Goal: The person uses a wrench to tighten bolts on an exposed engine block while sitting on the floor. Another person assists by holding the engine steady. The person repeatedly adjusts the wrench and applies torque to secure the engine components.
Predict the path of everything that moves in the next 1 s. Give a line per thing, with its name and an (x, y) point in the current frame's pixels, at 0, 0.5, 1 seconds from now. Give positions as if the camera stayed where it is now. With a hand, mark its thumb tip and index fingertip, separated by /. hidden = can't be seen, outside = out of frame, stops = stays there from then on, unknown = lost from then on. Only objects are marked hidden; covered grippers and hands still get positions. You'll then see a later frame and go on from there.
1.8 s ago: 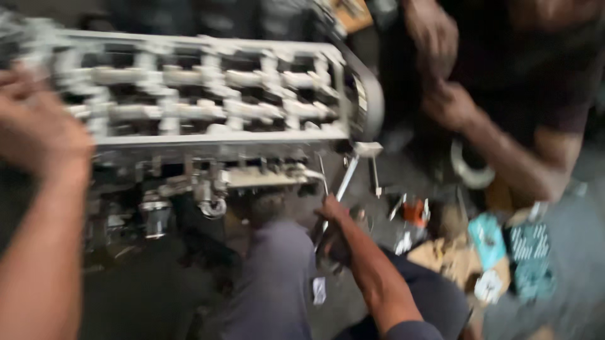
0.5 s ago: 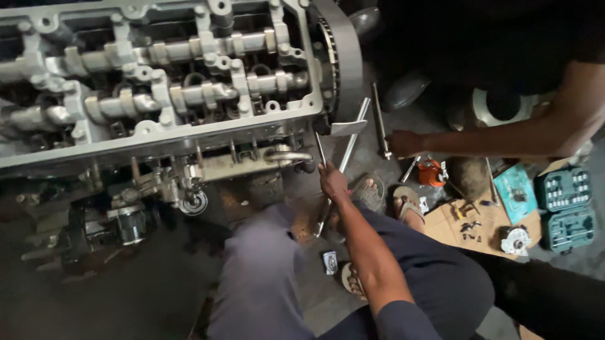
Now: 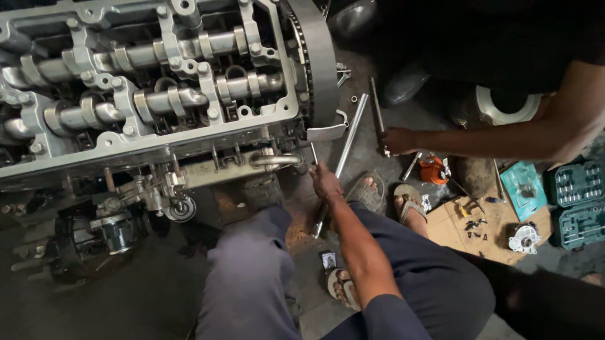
silver offset ring wrench: (315, 155) (323, 144) (325, 142)

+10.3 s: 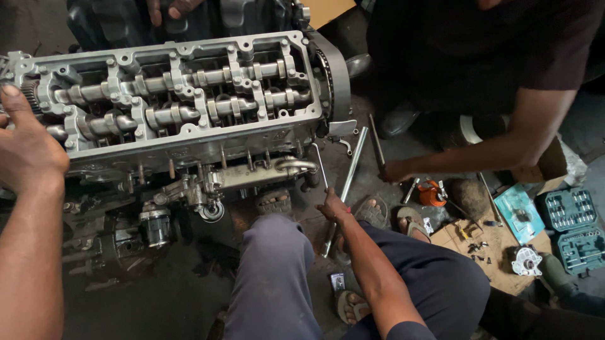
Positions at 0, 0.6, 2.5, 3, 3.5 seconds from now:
left hand: (16, 97)/(22, 119) (27, 104)/(15, 121) unknown
right hand: (315, 206)/(328, 189) (317, 205)/(329, 189) (323, 187)/(328, 180) (317, 199)/(324, 181) (321, 203)/(336, 177)

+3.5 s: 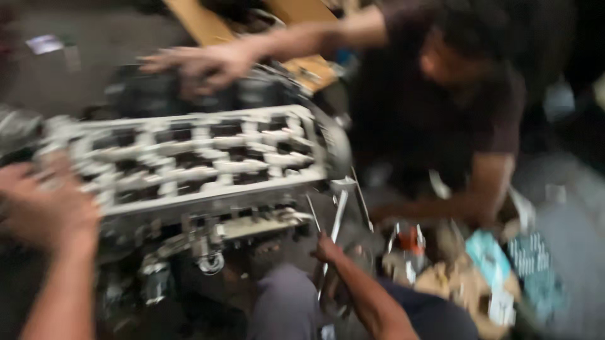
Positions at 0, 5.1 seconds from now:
left hand: (61, 151)/(23, 171) (12, 159)/(4, 185)
right hand: (306, 255)/(319, 229) (293, 253)/(305, 234)

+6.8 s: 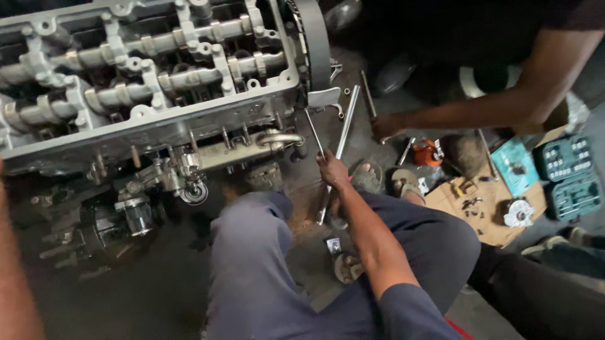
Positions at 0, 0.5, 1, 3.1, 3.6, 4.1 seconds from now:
right hand: (317, 157)/(321, 155) (307, 168)/(314, 152) (307, 170)/(319, 155) (305, 164)/(315, 147) (305, 168)/(319, 146) (303, 171)/(319, 143)

